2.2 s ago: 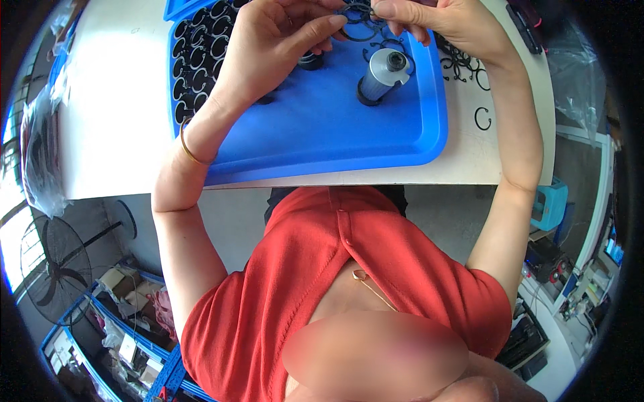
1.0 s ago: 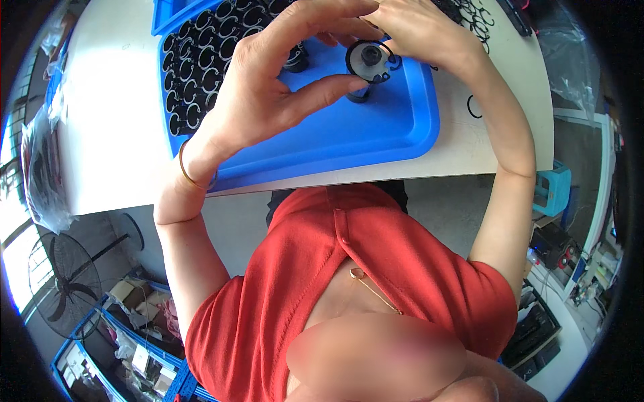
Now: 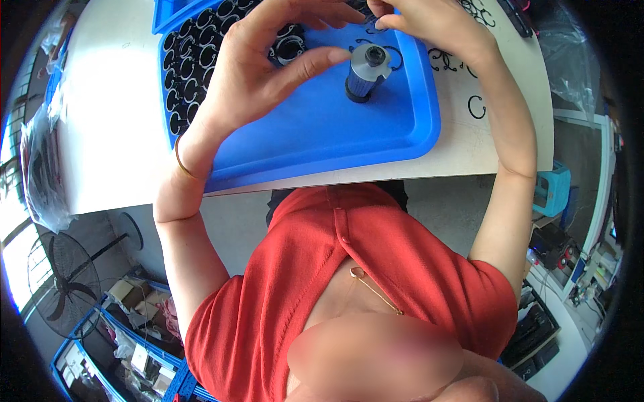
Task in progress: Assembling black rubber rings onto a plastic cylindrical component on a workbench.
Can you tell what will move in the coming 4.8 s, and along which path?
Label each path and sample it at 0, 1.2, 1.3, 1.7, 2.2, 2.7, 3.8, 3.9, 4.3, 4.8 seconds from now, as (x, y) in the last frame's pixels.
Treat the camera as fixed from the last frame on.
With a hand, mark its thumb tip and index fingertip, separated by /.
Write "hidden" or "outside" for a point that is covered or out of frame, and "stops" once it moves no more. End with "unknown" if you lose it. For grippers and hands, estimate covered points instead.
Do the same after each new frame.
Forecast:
black open ring: hidden (337, 9) (334, 11) (335, 12) (334, 12) (371, 62) hidden hidden hidden hidden
black open ring: hidden hidden hidden hidden hidden hidden (364, 5) (355, 8) (343, 15) (339, 23)
left hand: (341, 63)/outside (316, 14)/(315, 12) (311, 12)/(311, 8) (319, 24)/(317, 0) (325, 36)/outside (353, 88)/(380, 2) (341, 35)/(333, 0) (341, 35)/(336, 15) (310, 16)/(322, 12) (319, 23)/outside
right hand: (382, 24)/(389, 14) (348, 10)/(351, 12) (348, 11)/(350, 14) (341, 9)/(349, 13) (362, 33)/(361, 22) (381, 52)/(378, 35) (370, 3)/outside (362, 4)/(365, 0) (360, 1)/(358, 9) (346, 7)/(346, 17)

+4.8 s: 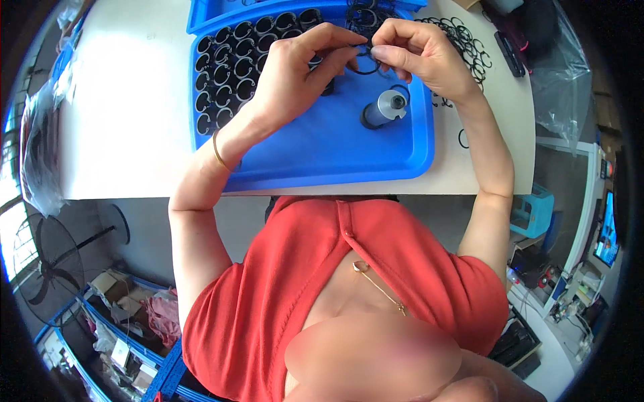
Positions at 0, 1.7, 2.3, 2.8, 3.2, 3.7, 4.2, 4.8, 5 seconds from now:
grey metal cylinder: (384, 109) (384, 109) (384, 109) (382, 105) (385, 106) (398, 124) (400, 128) (399, 107) (397, 93)
black open ring: (365, 60) (385, 104) hidden hidden hidden hidden hidden hidden hidden
stack of black rings: (370, 120) (370, 120) (370, 120) (368, 118) (370, 117) (370, 116) (376, 118) (390, 102) (386, 89)
left hand: (348, 56)/(355, 35) (369, 124)/(401, 63) (351, 79)/(366, 55) (359, 95)/(370, 84) (369, 92)/(374, 84) (361, 107)/(367, 92) (356, 126)/(369, 102) (362, 113)/(373, 75) (364, 108)/(368, 67)
right hand: (375, 49)/(371, 55) (407, 40)/(409, 42) (396, 99)/(398, 71) (386, 123)/(386, 83) (389, 125)/(389, 92) (412, 143)/(408, 115) (413, 145)/(406, 114) (402, 127)/(394, 81) (397, 113)/(388, 63)

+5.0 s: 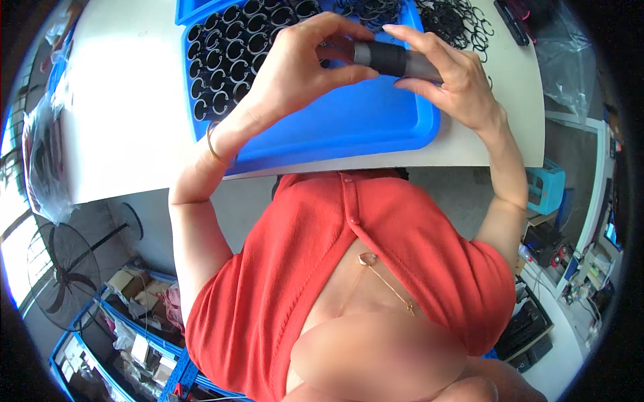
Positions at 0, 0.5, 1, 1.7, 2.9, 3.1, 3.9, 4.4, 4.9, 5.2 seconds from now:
grey metal cylinder: (399, 62) (390, 88) stops
stack of black rings: (387, 59) (383, 88) stops
left hand: (366, 79)/(365, 37) (361, 106)/(361, 72) (363, 114)/(361, 78) (362, 114)/(359, 80) (363, 109)/(370, 76) stops
right hand: (400, 83)/(386, 31) (393, 102)/(370, 77) (398, 108)/(376, 79) stops

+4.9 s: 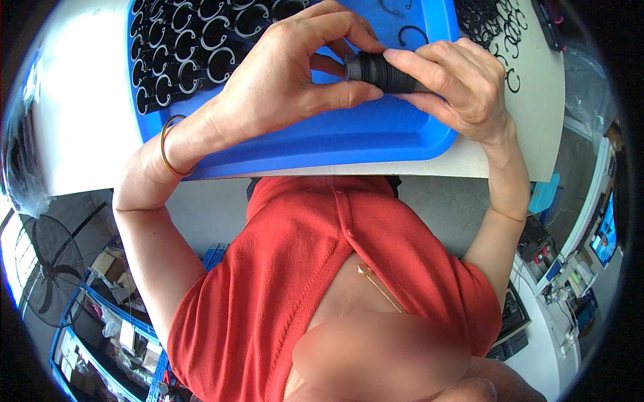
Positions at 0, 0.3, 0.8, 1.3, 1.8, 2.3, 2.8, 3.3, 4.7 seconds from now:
left hand: (358, 93)/(371, 52) (360, 94)/(369, 52) (366, 94)/(368, 52) (369, 91)/(380, 46) (368, 91)/(380, 53) (368, 92)/(378, 54) (371, 97)/(378, 54) stops
right hand: (401, 93)/(385, 59) (401, 93)/(385, 60) (405, 93)/(389, 55) (402, 94)/(396, 56) (400, 94)/(392, 60) (400, 94)/(391, 60) (401, 94)/(392, 60) (401, 93)/(392, 58) (407, 94)/(407, 55)

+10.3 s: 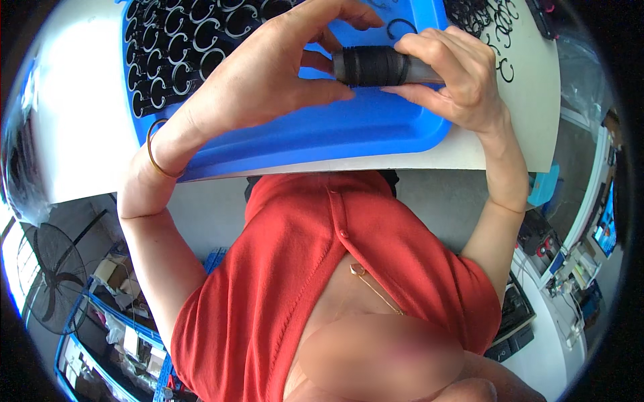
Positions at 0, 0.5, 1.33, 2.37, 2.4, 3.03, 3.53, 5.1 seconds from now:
left hand: (348, 106)/(375, 24) (341, 89)/(348, 40) (350, 87)/(344, 39) (347, 89)/(341, 45) (347, 90)/(341, 46) (348, 90)/(343, 46) (353, 89)/(348, 44) unknown
right hand: (395, 85)/(396, 46) (391, 83)/(398, 46) (392, 82)/(397, 45) (390, 84)/(400, 47) (390, 84)/(400, 47) (393, 85)/(398, 40) (397, 81)/(367, 45) (397, 83)/(369, 48)

